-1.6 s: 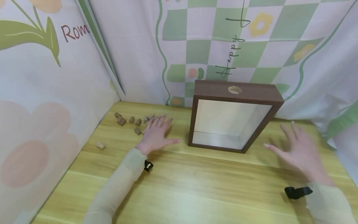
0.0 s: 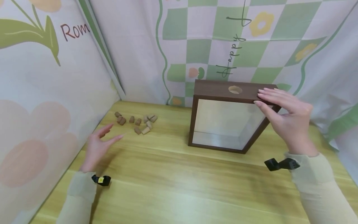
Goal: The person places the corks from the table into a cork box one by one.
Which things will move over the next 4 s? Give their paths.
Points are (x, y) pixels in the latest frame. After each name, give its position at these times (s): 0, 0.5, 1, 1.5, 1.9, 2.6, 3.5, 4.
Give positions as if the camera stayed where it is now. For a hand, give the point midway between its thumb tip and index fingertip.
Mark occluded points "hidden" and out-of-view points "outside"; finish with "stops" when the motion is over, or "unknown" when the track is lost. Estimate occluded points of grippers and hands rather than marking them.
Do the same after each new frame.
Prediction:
pale cork: hidden hidden (100, 144) (111, 147) (120, 145) (148, 117) (196, 74) (233, 78)
left hand: (125, 129) (112, 135) (110, 141) (119, 146) (127, 147) (153, 117) (200, 75) (239, 77)

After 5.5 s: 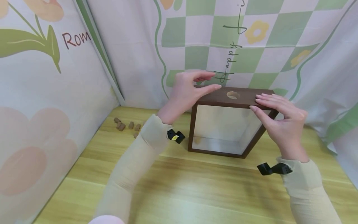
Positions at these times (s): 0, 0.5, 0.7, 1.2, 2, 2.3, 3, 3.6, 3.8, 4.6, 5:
tan cork: (136, 135) (136, 135) (136, 135) (136, 135) (136, 135) (136, 135) (137, 137) (138, 139) (138, 140) (144, 131) (152, 120)
left hand: (225, 81) (185, 84) (173, 91) (159, 114) (144, 130) (143, 133) (146, 136) (145, 138) (146, 138) (151, 129) (157, 120)

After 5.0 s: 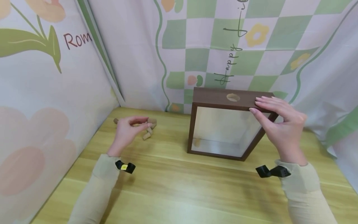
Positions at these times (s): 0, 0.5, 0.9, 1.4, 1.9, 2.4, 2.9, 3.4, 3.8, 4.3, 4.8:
tan cork: (152, 121) (163, 113) (175, 104) (201, 93) (223, 87) (232, 92) (198, 148) stops
left hand: (157, 121) (167, 114) (179, 105) (205, 93) (229, 86) (239, 88) (240, 88) (219, 80) (189, 85) (163, 110) (147, 122)

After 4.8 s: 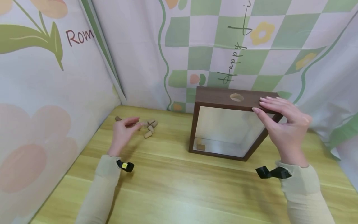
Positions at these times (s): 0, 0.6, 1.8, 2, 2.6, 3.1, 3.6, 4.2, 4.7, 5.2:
brown cork: hidden hidden (121, 123) (122, 122) (123, 122) (122, 121) (126, 115) (135, 108) (149, 107) (164, 106)
left hand: (149, 121) (131, 122) (128, 122) (128, 122) (130, 122) (129, 120) (134, 113) (142, 107) (155, 106) (170, 107)

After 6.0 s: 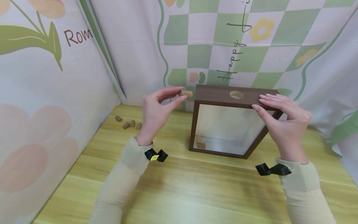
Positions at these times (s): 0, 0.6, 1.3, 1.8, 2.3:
brown cork: (186, 94) (219, 87) (239, 88) (222, 138) hidden
left hand: (191, 94) (224, 86) (247, 84) (246, 84) (229, 77)

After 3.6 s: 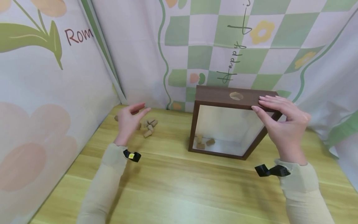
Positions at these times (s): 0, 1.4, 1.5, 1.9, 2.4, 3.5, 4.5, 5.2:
brown cork: (116, 118) (118, 118) (118, 118) (118, 118) (119, 118) (123, 117) (137, 100) (155, 95)
left hand: (155, 106) (126, 117) (126, 117) (127, 117) (128, 118) (131, 118) (142, 101) (161, 96)

